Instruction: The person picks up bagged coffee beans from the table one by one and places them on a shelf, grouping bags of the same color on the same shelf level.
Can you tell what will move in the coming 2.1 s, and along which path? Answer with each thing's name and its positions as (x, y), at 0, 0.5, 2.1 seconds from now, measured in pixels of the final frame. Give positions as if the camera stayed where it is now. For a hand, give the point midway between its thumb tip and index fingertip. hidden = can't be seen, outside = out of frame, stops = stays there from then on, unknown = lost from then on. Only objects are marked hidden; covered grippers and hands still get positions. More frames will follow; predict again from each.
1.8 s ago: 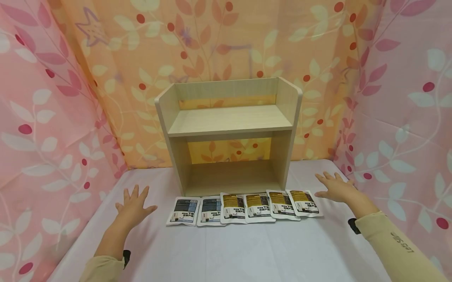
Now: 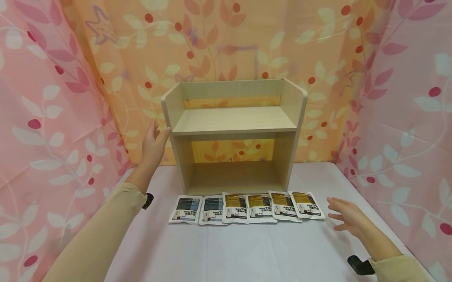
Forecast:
left hand: (159, 122) (166, 114) unknown

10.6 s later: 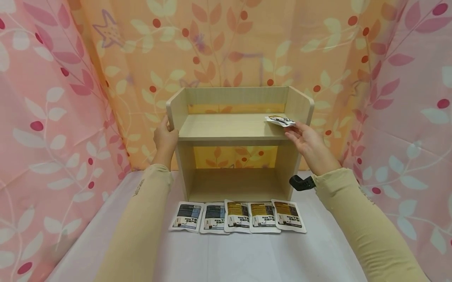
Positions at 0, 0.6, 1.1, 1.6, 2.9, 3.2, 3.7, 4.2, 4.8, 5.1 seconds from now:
right hand: (296, 121) (295, 121) (302, 126) (307, 134) (321, 165) (322, 171) (326, 180) (326, 192) (325, 202) (324, 205)

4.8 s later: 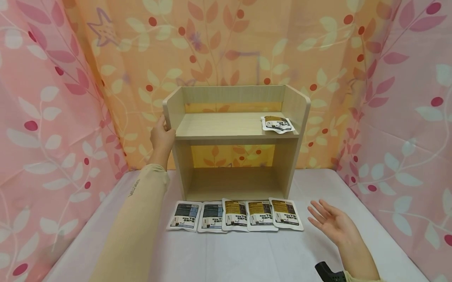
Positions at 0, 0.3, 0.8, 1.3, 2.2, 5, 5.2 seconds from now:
right hand: (322, 199) (321, 203) (319, 213) (317, 222) (318, 231) unknown

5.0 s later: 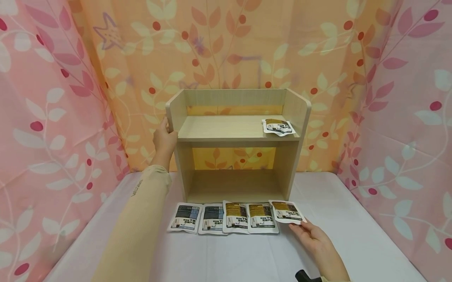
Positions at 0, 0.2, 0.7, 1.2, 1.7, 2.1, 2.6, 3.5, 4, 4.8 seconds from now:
white and gold coffee bag: hidden (287, 210) (287, 207) (280, 206) (278, 197) (275, 189) (273, 181) (269, 172) (267, 164) (256, 153)

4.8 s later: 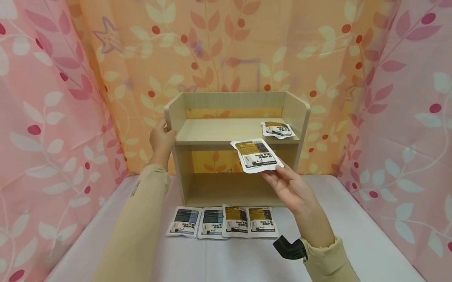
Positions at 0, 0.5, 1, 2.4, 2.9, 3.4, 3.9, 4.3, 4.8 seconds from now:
white and gold coffee bag: (256, 155) (253, 150) (249, 143) (244, 132) (246, 129) stops
right hand: (275, 162) (271, 156) (262, 152) (255, 137) (254, 134) (259, 137) (261, 138) (268, 143) (275, 152)

